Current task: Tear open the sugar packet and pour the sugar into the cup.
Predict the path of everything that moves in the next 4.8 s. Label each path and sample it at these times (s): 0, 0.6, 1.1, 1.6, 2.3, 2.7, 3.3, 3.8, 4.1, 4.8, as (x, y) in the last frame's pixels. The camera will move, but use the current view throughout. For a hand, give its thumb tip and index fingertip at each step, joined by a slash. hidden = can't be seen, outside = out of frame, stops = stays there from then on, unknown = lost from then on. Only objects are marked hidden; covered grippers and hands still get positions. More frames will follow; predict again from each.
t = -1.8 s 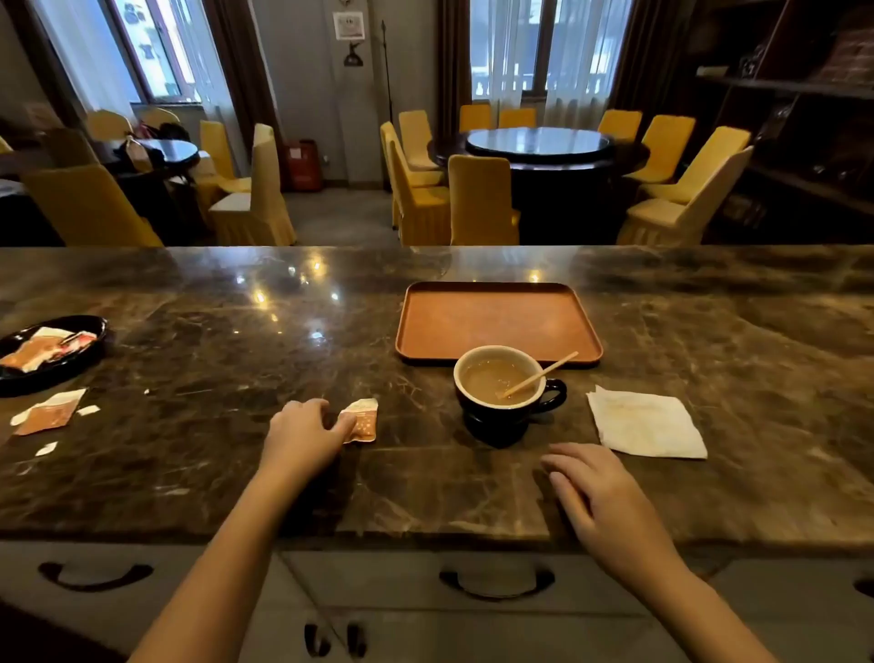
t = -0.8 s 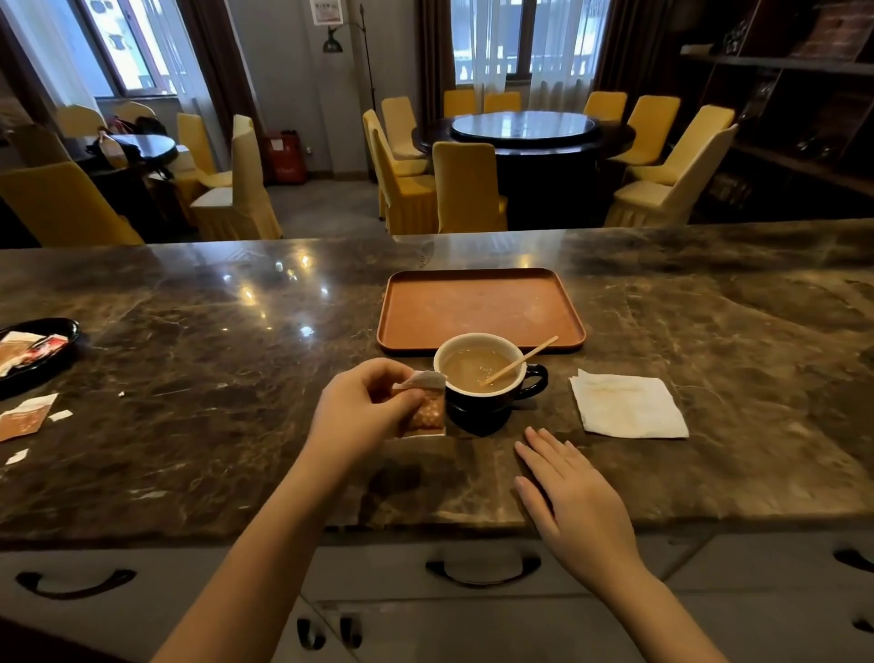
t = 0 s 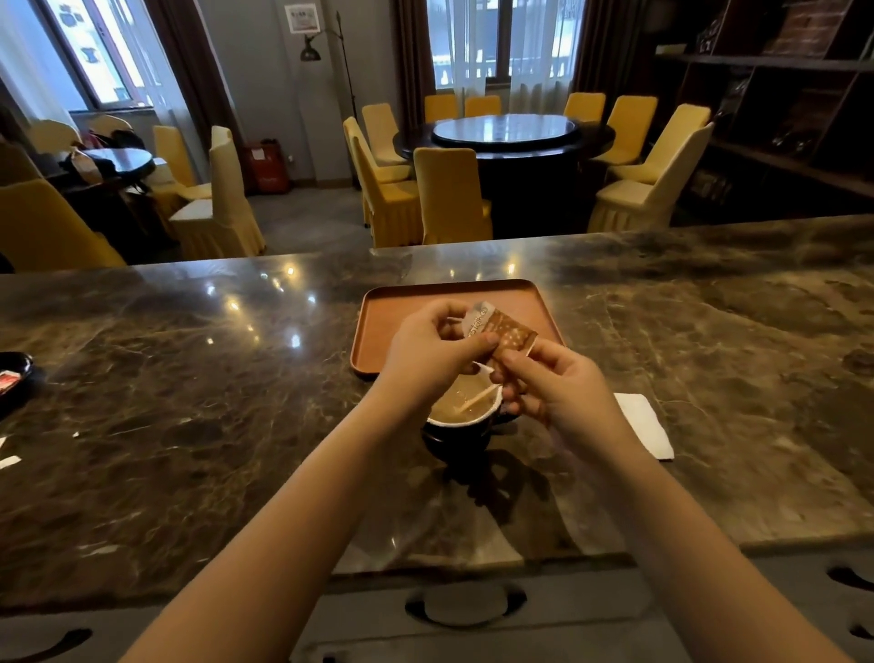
orange and white sugar packet: (498, 329) (461, 319) (457, 332) (454, 331) (457, 329) (462, 327) stops
left hand: (497, 335)/(486, 312) (461, 333)/(452, 334) (457, 341)/(453, 337) (453, 342)/(450, 343) (455, 341)/(454, 335) (459, 347)/(460, 333) stops
right hand: (501, 351)/(489, 349) (470, 326)/(466, 331) (463, 334)/(459, 336) (462, 328)/(459, 331) (466, 327)/(459, 324) stops

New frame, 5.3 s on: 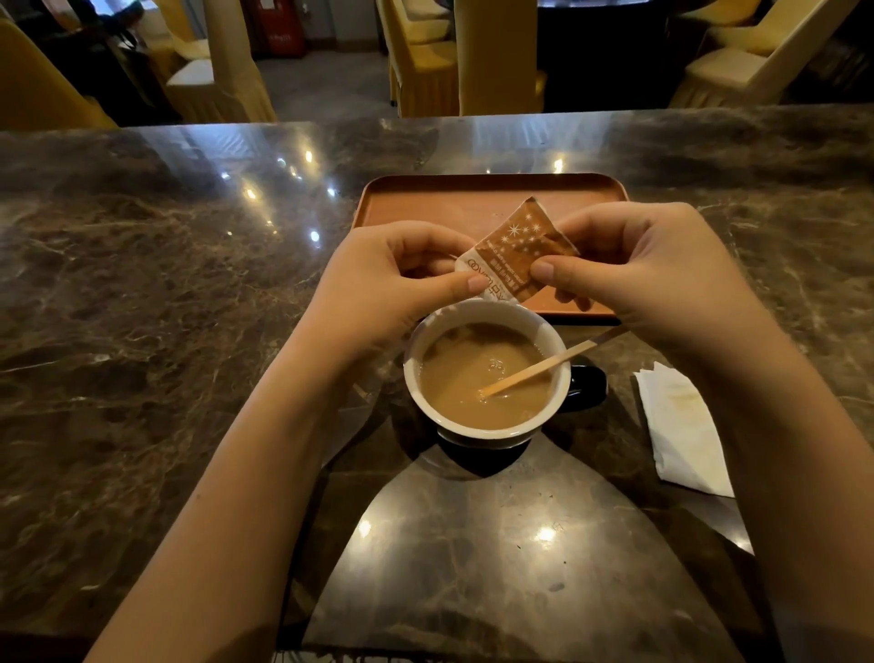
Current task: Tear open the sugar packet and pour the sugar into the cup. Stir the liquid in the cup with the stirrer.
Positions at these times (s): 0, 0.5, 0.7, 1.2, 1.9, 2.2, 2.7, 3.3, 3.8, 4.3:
orange and white sugar packet: (515, 253) (522, 254) (533, 279) (572, 227) (523, 303) (488, 344) (446, 358) (306, 414) (275, 396) (251, 405)
wooden stirrer: (550, 362) (550, 362) (550, 362) (550, 362) (550, 362) (550, 362) (550, 362) (545, 366) (563, 400) (553, 366)
left hand: (486, 283)/(489, 249) (492, 263)/(498, 239) (501, 271)/(507, 240) (491, 214)/(483, 183) (460, 309)/(472, 285) (469, 303)/(477, 276) (417, 323)/(431, 296) (294, 393)/(299, 382) (271, 385)/(256, 370) (401, 421)/(389, 350)
right hand: (528, 262)/(523, 247) (536, 238)/(521, 215) (530, 228)/(515, 208) (581, 213)/(560, 196) (560, 228)/(534, 240) (526, 263)/(504, 275) (535, 305)/(520, 286) (604, 322)/(586, 318) (601, 345)/(561, 376) (584, 344)/(546, 358)

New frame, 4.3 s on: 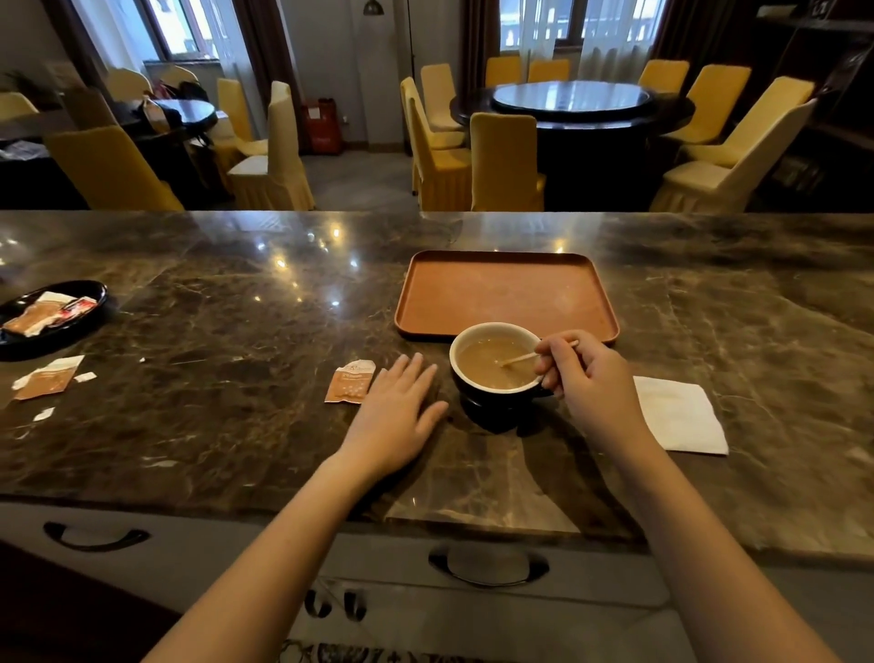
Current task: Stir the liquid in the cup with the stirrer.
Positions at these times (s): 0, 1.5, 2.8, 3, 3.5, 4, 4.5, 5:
wooden stirrer: (538, 353) (547, 351) (528, 362) (552, 355) (576, 331) (583, 342) (621, 336) (638, 370)
right hand: (554, 337)/(534, 347) (564, 321)/(551, 332) (544, 341)/(528, 355) (563, 322)/(547, 342) (594, 308)/(578, 322) (605, 318)/(586, 336) (657, 319)/(630, 331) (681, 364)/(648, 366)

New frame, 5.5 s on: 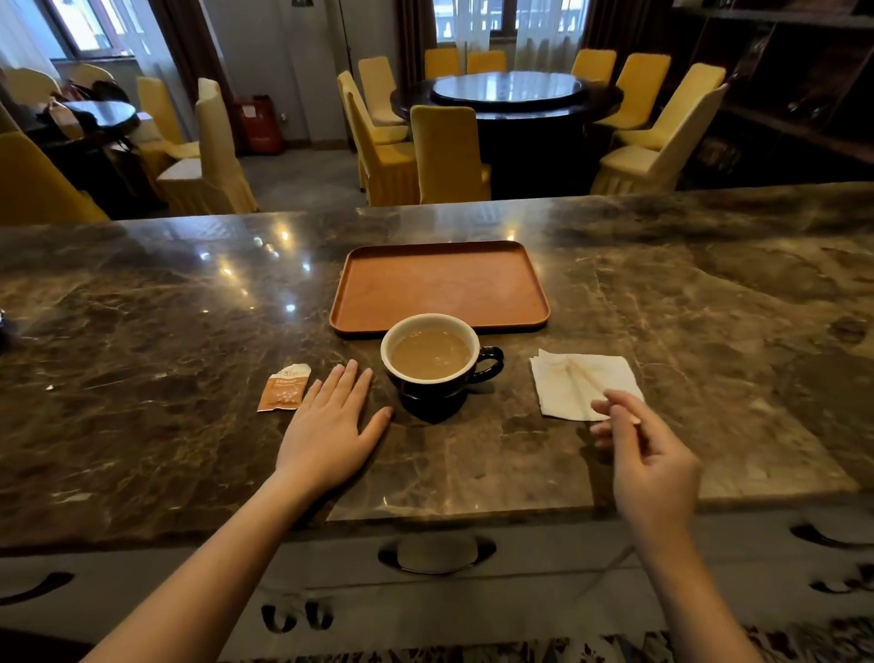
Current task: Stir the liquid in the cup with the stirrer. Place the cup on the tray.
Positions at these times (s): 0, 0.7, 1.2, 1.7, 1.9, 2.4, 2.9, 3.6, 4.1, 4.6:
wooden stirrer: (602, 392) (588, 416) (597, 434) stops
black cup with white interior: (430, 361) (430, 361) (430, 361) (430, 361) (430, 361) (430, 356) (441, 267) (435, 268) stops
right hand: (617, 410)/(608, 383) (587, 463)/(587, 434) (486, 348)/(480, 359) (477, 341)/(478, 367) (481, 338)/(484, 367) (479, 339)/(485, 367) (485, 256)/(480, 281) (472, 256)/(469, 277) stops

